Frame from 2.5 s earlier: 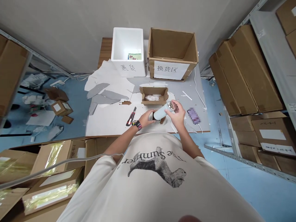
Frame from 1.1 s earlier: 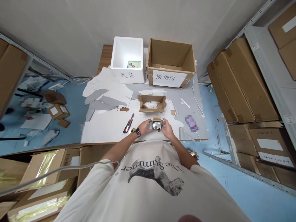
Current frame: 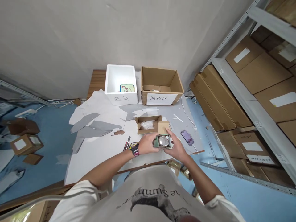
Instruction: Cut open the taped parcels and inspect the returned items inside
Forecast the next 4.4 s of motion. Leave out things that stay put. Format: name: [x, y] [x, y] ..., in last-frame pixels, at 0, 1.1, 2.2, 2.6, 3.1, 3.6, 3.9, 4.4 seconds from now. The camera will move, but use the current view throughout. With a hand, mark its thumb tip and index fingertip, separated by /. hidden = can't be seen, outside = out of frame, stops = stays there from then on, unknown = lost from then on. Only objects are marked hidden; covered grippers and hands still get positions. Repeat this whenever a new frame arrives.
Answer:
light blue bottle with metal cap: [164, 141] [160, 94] hidden hidden hidden hidden hidden hidden
small green product box: [161, 141] [161, 92] [156, 90] [156, 90] [156, 90] hidden hidden hidden
open cardboard box with plastic wrap: [148, 125] [148, 125] [149, 133] [150, 125] [149, 129] [158, 134] [176, 141] [226, 191]
right hand: [164, 147]/[164, 128] [160, 93]/[161, 88] [162, 126]/[159, 127] [160, 122]/[156, 123] [160, 130]/[157, 130] [170, 142]/[168, 140] [188, 153]/[186, 150] outside/[248, 213]

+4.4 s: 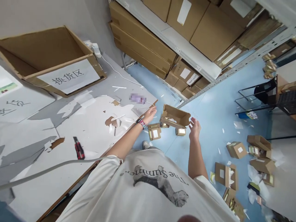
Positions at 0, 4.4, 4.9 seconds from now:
left hand: [156, 110]/[156, 108] outside unknown
right hand: [193, 119]/[190, 118] outside outside

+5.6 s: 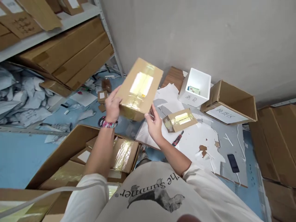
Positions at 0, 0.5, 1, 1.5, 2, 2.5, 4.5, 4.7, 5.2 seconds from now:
red and black utility knife: [178, 139] [178, 139] [178, 139] [195, 138] [212, 143] stops
small taped cardboard parcel: [180, 120] [180, 120] [180, 120] [181, 119] [179, 118] [194, 132] [196, 136] [196, 138] [194, 139]
large taped cardboard parcel: [139, 89] [173, 103] [169, 102] stops
left hand: [122, 98]/[122, 88] [159, 99]/[157, 98] [164, 133]/[162, 129] [178, 125]/[173, 117] [178, 124]/[167, 120] [185, 134]/[182, 133] [186, 138]/[182, 129] [184, 139]/[180, 130] [186, 134]/[182, 135]
right hand: [145, 114]/[152, 103] [162, 123]/[165, 115] [182, 142]/[178, 138] [191, 144]/[189, 142] [204, 136]/[202, 132] [205, 139]/[203, 133] unknown

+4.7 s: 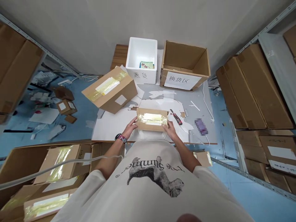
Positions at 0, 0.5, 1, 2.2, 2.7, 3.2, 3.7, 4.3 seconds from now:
red and black utility knife: [176, 117] [176, 117] [176, 117] [156, 116] [150, 113] [168, 116] [176, 115] [167, 118]
left hand: [138, 125]/[137, 116] [136, 120]/[139, 120] [141, 122]/[134, 114] [145, 120]/[137, 112] stops
right hand: [162, 125]/[163, 119] [162, 127]/[162, 121] [169, 122]/[168, 120] [159, 118]/[154, 114] [154, 116]/[148, 113] [173, 119]/[170, 116] [182, 116]/[178, 115] [174, 121]/[170, 119]

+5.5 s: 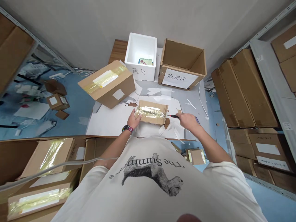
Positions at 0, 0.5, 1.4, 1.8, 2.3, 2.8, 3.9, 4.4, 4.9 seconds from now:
red and black utility knife: [174, 117] [177, 119] [168, 116] [167, 116] [179, 121] [178, 117] [171, 120] [180, 117] [138, 111]
left hand: [140, 115]/[135, 109] [155, 112]/[160, 103] [156, 109]/[159, 105] [157, 110]/[160, 107] [157, 114]/[159, 105] [158, 121]/[158, 115] [159, 127]/[158, 120] [158, 125]/[159, 114] [143, 112]/[140, 109]
right hand: [181, 119]/[176, 117] [179, 124]/[177, 121] [171, 118]/[169, 113] [170, 119]/[167, 114] [181, 122]/[178, 120] [179, 120]/[176, 120] [175, 122]/[171, 119] [183, 119]/[180, 116] [154, 122]/[150, 120]

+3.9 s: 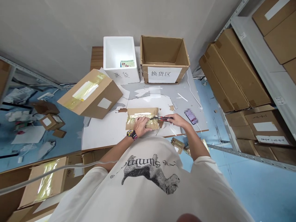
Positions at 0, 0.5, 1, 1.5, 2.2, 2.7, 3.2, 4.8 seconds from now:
red and black utility knife: [162, 118] [171, 114] [127, 117] [134, 123] [134, 122] [135, 128] [123, 124] [125, 124]
small taped cardboard parcel: [142, 118] [142, 117] [145, 116] [155, 115] [155, 115] [155, 114] [154, 114] [153, 119]
left hand: [152, 128]/[150, 121] [151, 126]/[150, 115] [132, 117]/[129, 114] [136, 121]/[136, 123] [133, 123]/[134, 123] [135, 128]/[137, 128] [122, 126]/[121, 122] [129, 124]/[126, 120]
right hand: [167, 120]/[163, 118] [174, 116]/[171, 112] [145, 125]/[141, 123] [145, 125]/[146, 118] [146, 123]/[145, 121] [147, 121]/[146, 121] [149, 116]/[143, 108] [145, 117]/[141, 112]

